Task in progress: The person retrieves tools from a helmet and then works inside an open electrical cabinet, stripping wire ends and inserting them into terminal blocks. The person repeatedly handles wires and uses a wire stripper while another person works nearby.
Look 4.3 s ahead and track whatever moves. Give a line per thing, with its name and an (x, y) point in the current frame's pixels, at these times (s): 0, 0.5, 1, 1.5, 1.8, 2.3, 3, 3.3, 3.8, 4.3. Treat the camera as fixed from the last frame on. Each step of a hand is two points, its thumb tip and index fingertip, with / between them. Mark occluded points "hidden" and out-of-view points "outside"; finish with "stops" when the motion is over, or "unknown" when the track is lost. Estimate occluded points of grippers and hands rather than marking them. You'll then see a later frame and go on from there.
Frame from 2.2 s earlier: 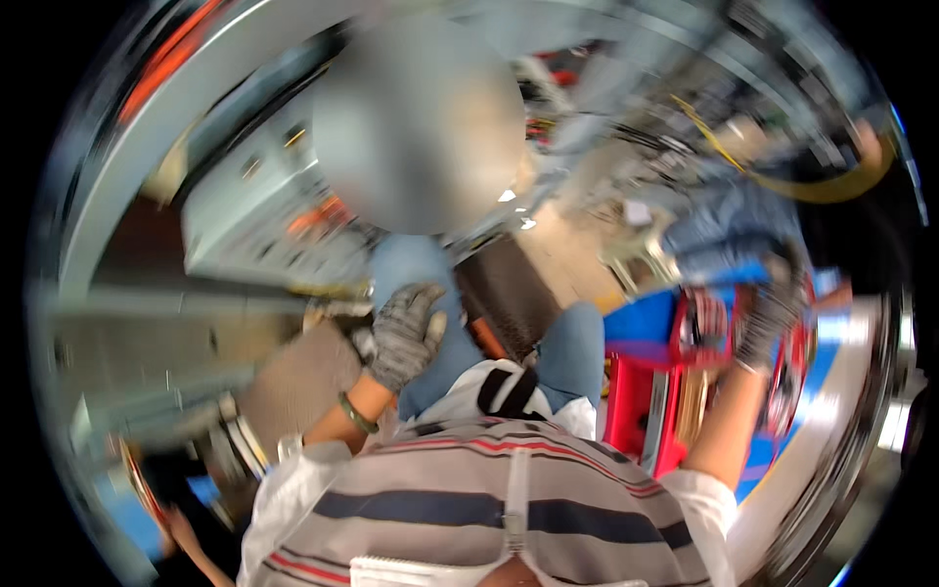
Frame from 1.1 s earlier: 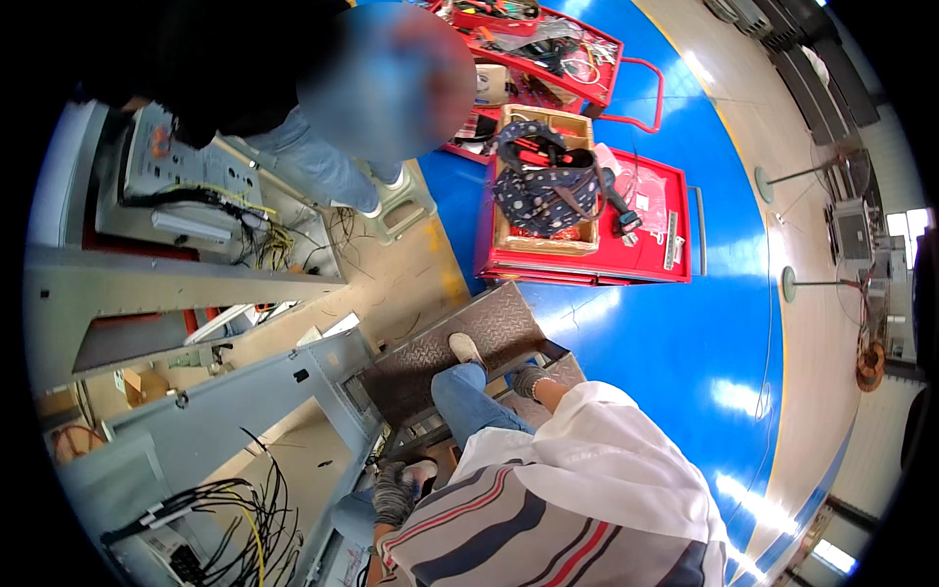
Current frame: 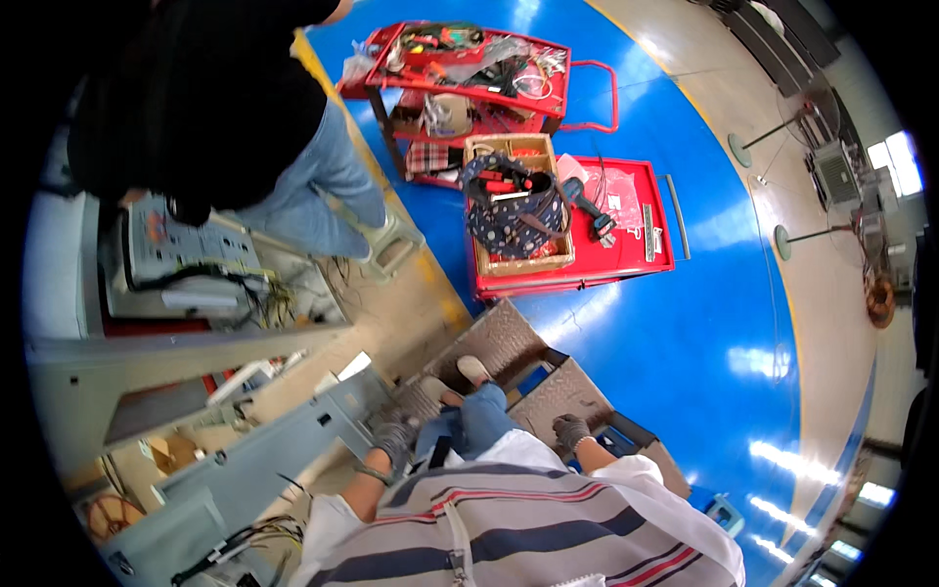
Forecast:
navy patterned tool bag: (515, 205) (515, 205) (517, 210) (525, 218) (541, 215) (540, 206) (544, 191) (536, 188) (545, 181) (537, 189)
left hand: (416, 422)/(413, 415) (387, 432)/(387, 431) (456, 254)/(440, 252) (503, 154)/(498, 157) (533, 167)/(527, 171) (530, 159)/(520, 160) (524, 162)/(515, 159) (554, 175)/(550, 171) (533, 162)/(528, 161) (525, 153)/(520, 154)
right hand: (551, 425)/(551, 424) (520, 267)/(524, 254) (520, 219)/(523, 209) (534, 214)/(535, 205) (547, 192)/(546, 180) (522, 197)/(522, 186) (518, 192)/(522, 187) (513, 188)/(514, 179) (517, 185)/(514, 177) (525, 177)/(518, 171)

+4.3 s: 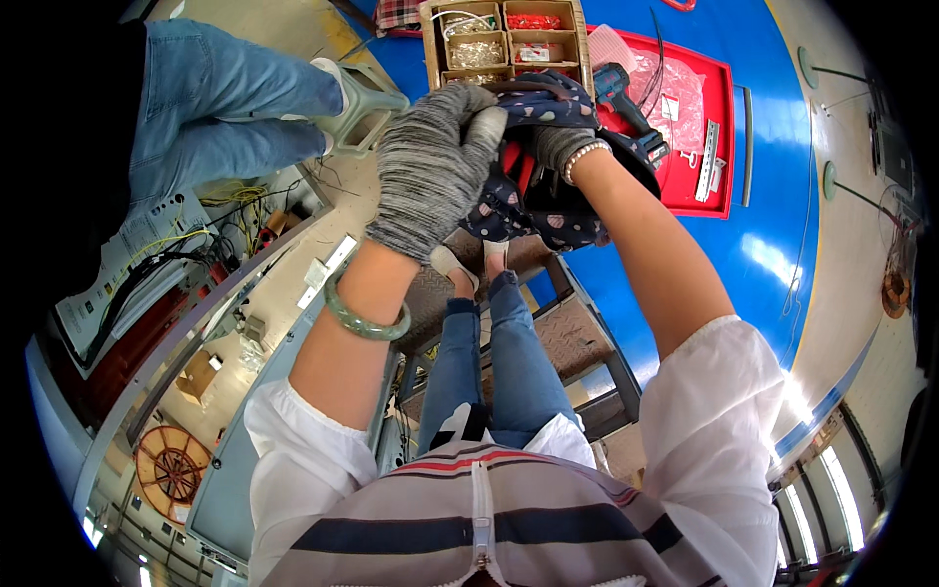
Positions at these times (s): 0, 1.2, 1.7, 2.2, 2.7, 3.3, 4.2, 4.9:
navy patterned tool bag: (536, 161) (586, 146) (569, 145) (540, 146) (529, 143) (530, 133) (542, 141) (541, 159)
left hand: (498, 115)/(487, 109) (509, 251)/(527, 239) (492, 176)/(466, 134) (485, 198)/(466, 136) (475, 190)/(460, 141) (478, 171)/(459, 127) (479, 168)/(464, 126) (520, 239)/(518, 233)
right hand: (516, 110)/(503, 95) (512, 309)/(510, 281) (518, 174)/(505, 152) (514, 157)/(496, 135) (465, 141)/(457, 125) (482, 146)/(474, 134) (472, 155)/(468, 133) (589, 241)/(586, 210)

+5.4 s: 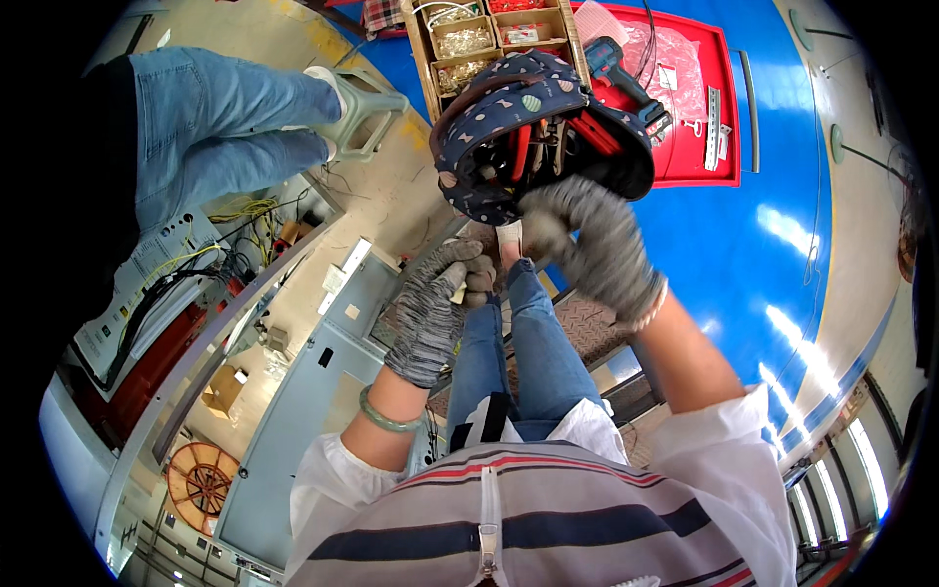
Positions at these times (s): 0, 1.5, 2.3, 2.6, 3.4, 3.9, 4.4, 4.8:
bunch of black cable ties: hidden (570, 208) (511, 248) (443, 257) (446, 234) (432, 212) (415, 216) (363, 220)
small pale yellow adhesive tie mounts: (458, 293) hidden hidden hidden hidden hidden hidden (391, 296)
left hand: (461, 263)/(479, 251) (455, 286)/(470, 276) (480, 296)/(479, 281) (450, 284)/(459, 282) (458, 256)/(467, 256) (468, 263)/(478, 252) (441, 262)/(458, 262) (380, 249)/(395, 249)
right hand: (535, 226)/(532, 205) (585, 202)/(566, 197) (496, 274)/(482, 252) (523, 201)/(501, 182) (613, 195)/(582, 194) (590, 224)/(555, 219) (489, 293)/(475, 276) (665, 165)/(654, 158)

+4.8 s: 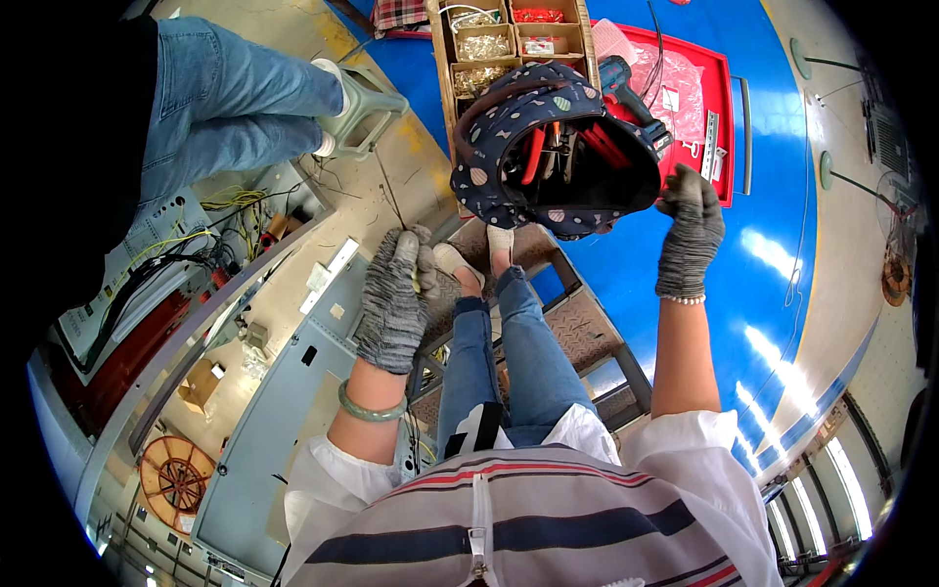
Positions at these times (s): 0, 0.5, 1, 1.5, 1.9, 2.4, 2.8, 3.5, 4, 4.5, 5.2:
navy patterned tool bag: (552, 151) (575, 148) (624, 144) (612, 151) (585, 163) (578, 167) (591, 160) (618, 153) (632, 144) (662, 149) (626, 160)
red-handled crimping pliers: (603, 145) (603, 145) (603, 145) (603, 145) (602, 146) (599, 148) (612, 192) (729, 236) (666, 184) (644, 187) (644, 187)
bunch of black cable ties: (393, 203) (451, 119) (420, 50) (454, 69) (429, 97) (408, 100) (410, 90) (406, 72) (449, 58) (512, 89) (451, 123)
left hand: (409, 233)/(422, 235) (466, 123)/(471, 148) (471, 87)/(460, 104) (511, 108)/(503, 113) (498, 128)/(488, 136) (477, 136)/(472, 137) (482, 129)/(475, 125) (477, 102)/(469, 110) (512, 86)/(499, 95) (573, 114)/(554, 113) (586, 194)/(571, 177)
right hand: (683, 176)/(671, 170) (630, 200)/(614, 200) (720, 218)/(705, 209) (615, 164)/(623, 144) (589, 149)/(591, 135) (597, 167)/(606, 163) (618, 199)/(623, 210) (734, 260)/(718, 249) (663, 197)/(665, 205) (642, 208)/(651, 209) (686, 228)/(671, 223)

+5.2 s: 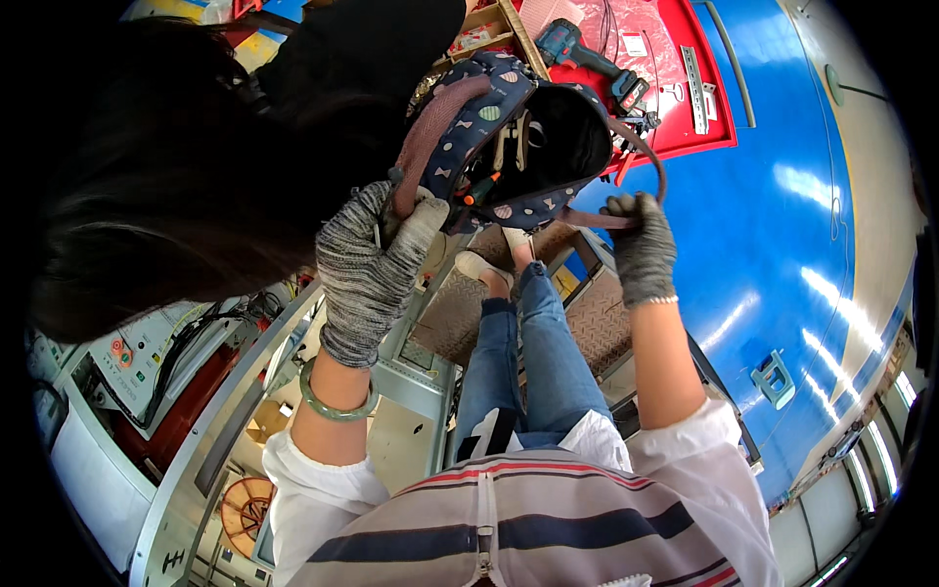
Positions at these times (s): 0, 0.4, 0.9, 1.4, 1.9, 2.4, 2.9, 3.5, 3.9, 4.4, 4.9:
navy patterned tool bag: (511, 147) (501, 149) (379, 292) (389, 285) (404, 217) (403, 160) (403, 168) (418, 144) (415, 138) (421, 145) (418, 132)
bunch of black cable ties: (281, 207) (263, 237) (198, 510) (263, 383) (312, 279) (346, 203) (340, 184) (381, 153) (390, 135) hidden hidden
left hand: (436, 210)/(422, 197) (345, 252)/(331, 233) (213, 483)/(216, 470) (287, 382)/(292, 378) (329, 277)/(336, 280) (360, 196)/(372, 205) (364, 179)/(372, 183) (393, 151)/(402, 152) (405, 136)/(411, 137) (406, 132)/(410, 137) (412, 125)/(417, 127)
right hand: (645, 192)/(631, 189) (611, 206)/(599, 181) (334, 457)/(335, 395) (351, 323)/(351, 310) (378, 224)/(379, 215) (368, 201)/(368, 187) (368, 210)/(361, 192) (404, 200)/(397, 171) (405, 198)/(405, 181) stops

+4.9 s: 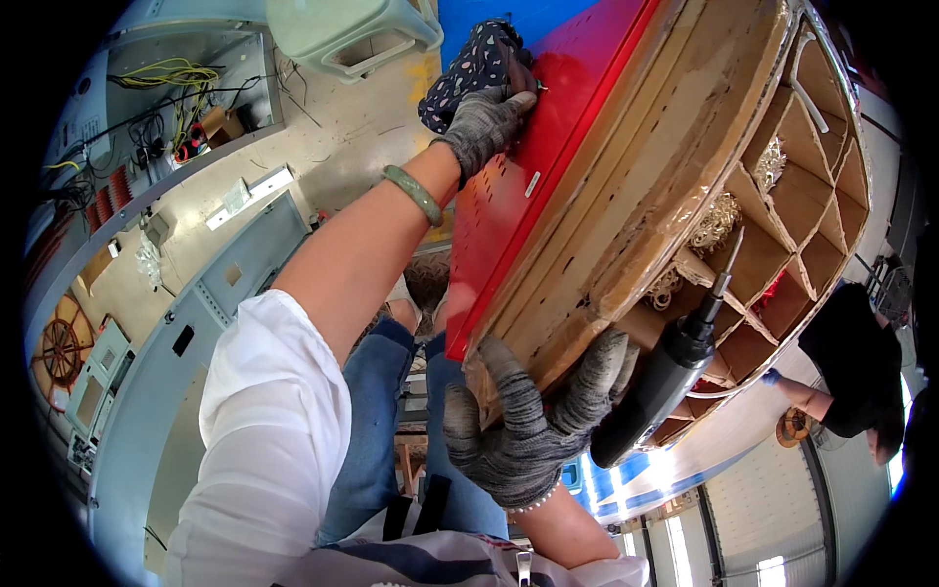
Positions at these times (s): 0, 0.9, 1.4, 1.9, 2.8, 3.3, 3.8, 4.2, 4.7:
navy patterned tool bag: (472, 70) (468, 73) (474, 90) (491, 112) stops
bunch of black cable ties: hidden hidden hidden (346, 202) hidden hidden hidden outside hidden
small pale yellow adhesive tie mounts: hidden hidden hidden (398, 258) outside hidden hidden hidden hidden
left hand: (533, 95)/(527, 99) (489, 103)/(486, 96) (491, 155)/(488, 146) (403, 209)/(433, 224) unknown
right hand: (461, 389)/(497, 347) (440, 391)/(489, 347) (446, 394)/(492, 349) (432, 413)/(477, 377) unknown

